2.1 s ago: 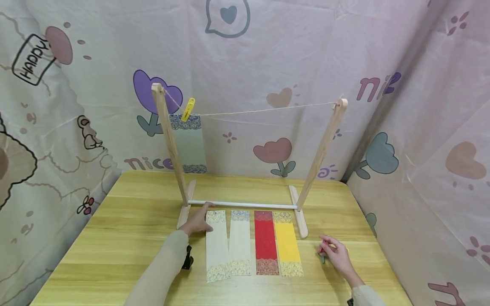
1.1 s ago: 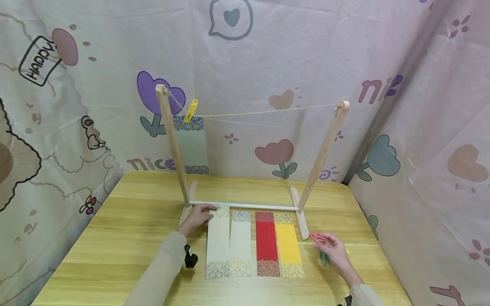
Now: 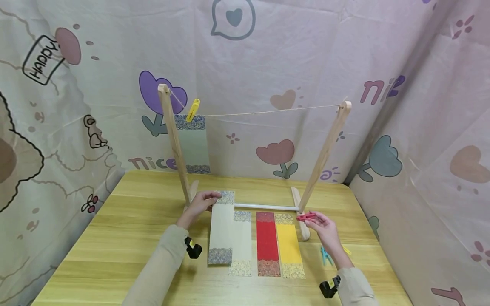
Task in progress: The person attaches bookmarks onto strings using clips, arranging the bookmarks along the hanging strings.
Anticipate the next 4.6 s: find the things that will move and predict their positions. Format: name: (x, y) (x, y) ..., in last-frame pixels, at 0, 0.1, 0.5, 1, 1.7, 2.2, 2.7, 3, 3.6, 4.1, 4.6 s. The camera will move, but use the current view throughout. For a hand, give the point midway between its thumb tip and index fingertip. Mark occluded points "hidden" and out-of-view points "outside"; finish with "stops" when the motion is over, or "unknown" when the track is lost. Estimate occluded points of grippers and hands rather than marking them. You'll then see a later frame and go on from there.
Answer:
cream bookmark with patterned ends: (222, 227) (222, 225) (223, 219) (226, 211) (226, 202) (227, 195) (227, 188) (227, 183) (226, 176) (225, 171) (226, 165)
red clothespin: (306, 218) (305, 215) (303, 205) (302, 196) (291, 178) (284, 165) (278, 153) (272, 146) (258, 132) (249, 122) (237, 112)
left hand: (213, 199) (213, 197) (214, 192) (216, 184) (213, 175) (213, 169) (212, 162) (211, 158) (210, 155) (208, 150) (208, 145)
right hand: (305, 219) (304, 216) (303, 206) (304, 197) (294, 181) (286, 166) (279, 152) (273, 143) (258, 130) (250, 120) (237, 109)

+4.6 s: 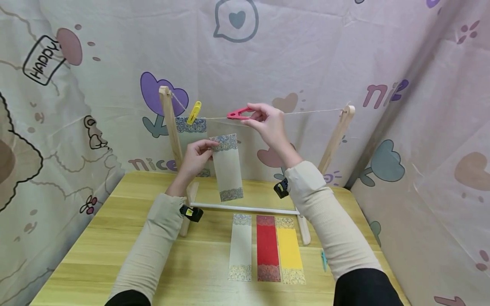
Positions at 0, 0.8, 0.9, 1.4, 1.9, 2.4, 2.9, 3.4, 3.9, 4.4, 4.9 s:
cream bookmark with patterned ends: (227, 168) (226, 161) (226, 161) (225, 160) (222, 157) (219, 156) (221, 156) (228, 157) stops
red clothespin: (239, 115) (229, 113) (229, 114) (228, 117) (228, 120) stops
left hand: (209, 147) (208, 139) (208, 139) (208, 139) (206, 136) (205, 135) (206, 135) (206, 135) (204, 136) (213, 147) (220, 155)
right hand: (239, 112) (228, 110) (227, 111) (226, 114) (225, 117) (222, 121) (222, 112) (232, 119) (244, 120) (267, 128) (287, 138)

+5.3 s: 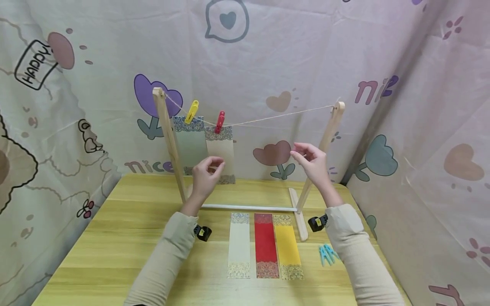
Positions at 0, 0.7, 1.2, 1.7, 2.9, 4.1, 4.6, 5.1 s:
left hand: (218, 162) (226, 178) (230, 191) (233, 202) (236, 228) (238, 238) (237, 234) (236, 233)
right hand: (289, 149) (300, 169) (304, 187) (306, 207) (318, 250) (316, 260) stops

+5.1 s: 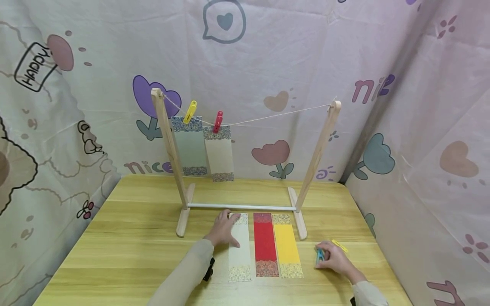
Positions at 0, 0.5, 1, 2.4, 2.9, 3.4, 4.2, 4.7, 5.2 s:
white bookmark with patterned ends: (239, 247) (239, 246) (240, 243) (244, 218) (246, 210) (247, 200) (249, 186) (247, 177) (248, 172)
blue clothespin: (319, 256) (318, 254) (319, 251) (310, 218) (306, 198) (294, 179) (272, 146) (260, 127) (253, 116)
left hand: (235, 233) (235, 226) (231, 220) (234, 197) (235, 188) (236, 178) (236, 163) (234, 155) (235, 151)
right hand: (312, 259) (311, 258) (311, 253) (308, 219) (306, 199) (296, 180) (275, 146) (262, 125) (253, 114)

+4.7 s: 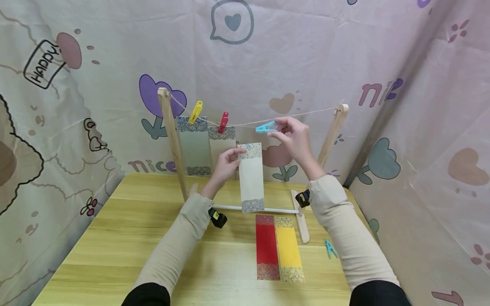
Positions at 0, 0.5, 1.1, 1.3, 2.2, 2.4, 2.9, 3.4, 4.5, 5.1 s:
white bookmark with patterned ends: (251, 178) (253, 173) (250, 172) (249, 171) (247, 163) (247, 163) (252, 163) (252, 158) stops
blue clothespin: (266, 128) (259, 117) (257, 121) (255, 123) (254, 131) (254, 132) (254, 126) stops
left hand: (238, 156) (239, 152) (238, 151) (237, 150) (237, 144) (237, 145) (238, 148) (237, 155) (239, 168) (243, 177)
right hand: (267, 126) (259, 115) (258, 118) (256, 120) (254, 126) (253, 126) (256, 118) (269, 122) (300, 150) (313, 167)

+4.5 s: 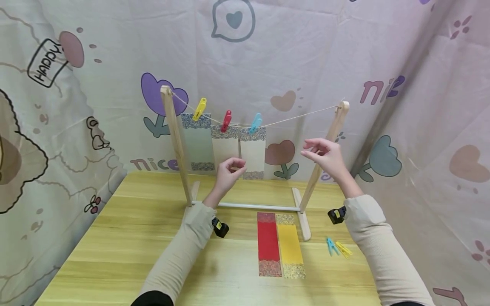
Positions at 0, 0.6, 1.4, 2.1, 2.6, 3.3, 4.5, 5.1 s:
left hand: (240, 166) (245, 175) (249, 187) (253, 204) (257, 214) (258, 228) (259, 232) (260, 233)
right hand: (301, 148) (315, 165) (316, 193) (321, 220) (323, 236) (323, 243) stops

